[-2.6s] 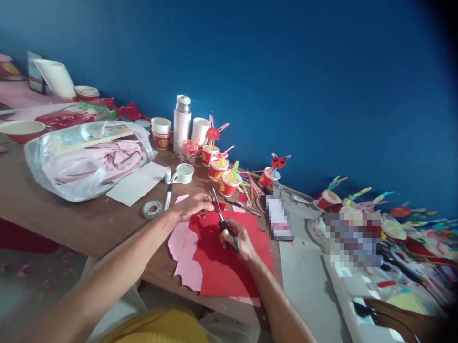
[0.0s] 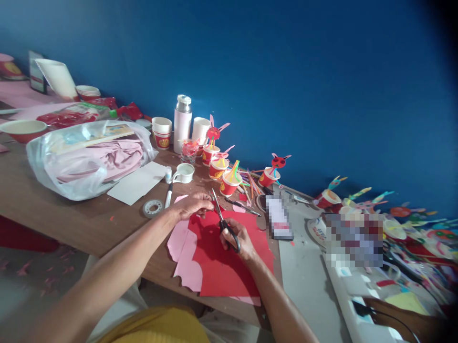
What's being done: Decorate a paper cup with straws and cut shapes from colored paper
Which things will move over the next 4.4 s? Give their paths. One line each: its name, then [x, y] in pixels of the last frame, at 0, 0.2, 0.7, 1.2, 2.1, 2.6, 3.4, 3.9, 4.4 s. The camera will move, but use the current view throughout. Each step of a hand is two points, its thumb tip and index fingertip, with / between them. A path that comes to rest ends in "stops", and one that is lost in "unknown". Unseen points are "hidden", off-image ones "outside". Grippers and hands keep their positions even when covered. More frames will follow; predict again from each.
black-handled scissors: [223, 220] [223, 221] [223, 221] [223, 221] [236, 211] [231, 215] [242, 208] [235, 213] [240, 211]
small red paper piece: [216, 205] [215, 204] [215, 204] [214, 203] [215, 199] [216, 198] [223, 213] [224, 225] [228, 220]
left hand: [214, 207]/[211, 205] [214, 207]/[211, 204] [213, 207]/[211, 205] [213, 207]/[210, 205] [214, 201]/[213, 204] [215, 199]/[213, 204] [221, 216]/[221, 219] [221, 226]/[222, 232] [229, 218]/[226, 219]
right hand: [223, 230]/[221, 229] [223, 230]/[222, 229] [223, 230]/[222, 230] [223, 230]/[222, 230] [234, 218]/[233, 215] [228, 225]/[228, 217] [231, 222]/[236, 213] [226, 227]/[231, 215] [230, 220]/[236, 212]

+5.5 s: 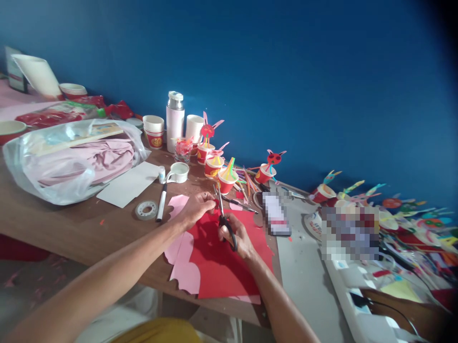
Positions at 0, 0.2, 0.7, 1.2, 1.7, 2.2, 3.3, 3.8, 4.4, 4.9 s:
left hand: [215, 204]/[215, 204] [215, 205]/[216, 204] [215, 205]/[216, 205] [215, 205]/[216, 205] [217, 204]/[218, 205] [217, 205]/[219, 205] [214, 205]/[216, 206] [212, 207]/[213, 208] [212, 209]/[213, 210] [209, 196]/[213, 201]
right hand: [222, 228]/[220, 222] [222, 228]/[220, 222] [222, 228]/[221, 222] [222, 228]/[221, 224] [222, 227]/[222, 223] [222, 227]/[221, 223] [222, 228]/[221, 225] [223, 229]/[222, 227] [224, 229]/[224, 228] [226, 221]/[228, 215]

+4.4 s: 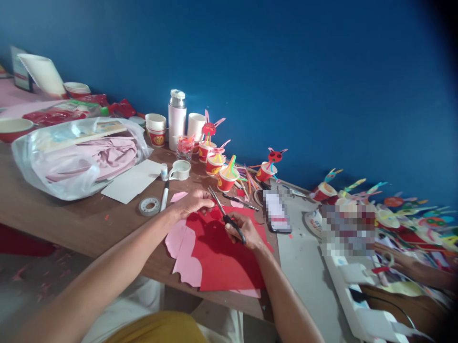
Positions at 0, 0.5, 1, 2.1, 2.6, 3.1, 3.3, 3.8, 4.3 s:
black-handled scissors: [225, 216] [231, 210] [233, 207] [229, 211] stops
small red paper piece: [215, 201] [215, 195] [214, 195] [205, 204] stops
left hand: [214, 205]/[214, 206] [210, 193]/[215, 197] [213, 194]/[211, 198] [204, 207]/[205, 208] [203, 206]/[207, 205] [203, 208]/[206, 207] [203, 207]/[208, 205] [202, 206]/[206, 206] [200, 208]/[203, 208]
right hand: [225, 224]/[225, 224] [227, 217]/[229, 212] [229, 217]/[230, 210] stops

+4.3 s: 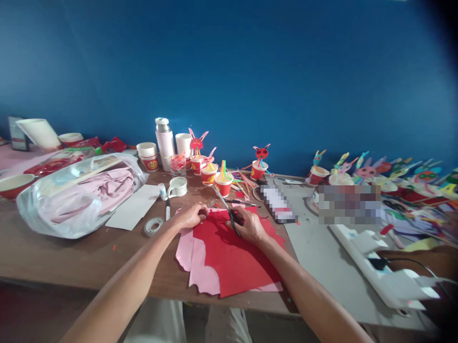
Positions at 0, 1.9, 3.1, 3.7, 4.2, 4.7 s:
left hand: [204, 218]/[207, 218] [196, 221]/[204, 224] [202, 230]/[202, 230] [199, 230]/[201, 235] stops

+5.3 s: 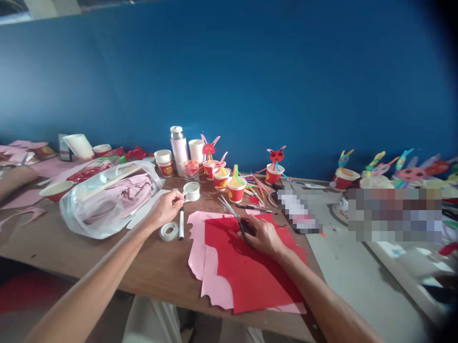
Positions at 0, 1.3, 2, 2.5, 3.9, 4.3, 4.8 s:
black-handled scissors: [238, 219] [249, 213] [239, 221] [237, 222] [239, 220] [239, 221] [251, 211]
small red paper piece: hidden [231, 201] [230, 211] [228, 211] [224, 197] [224, 200] [227, 207]
left hand: [183, 202]/[184, 204] [229, 197]/[228, 202] [231, 209]/[229, 211] [228, 210]/[228, 211] [224, 201]/[225, 199] [224, 202]/[226, 203] [227, 208]/[226, 211]
right hand: [241, 232]/[241, 220] [257, 223]/[246, 227] [237, 232]/[235, 224] [235, 232]/[235, 227] [242, 230]/[241, 232] [242, 231]/[240, 232] [248, 219]/[247, 214]

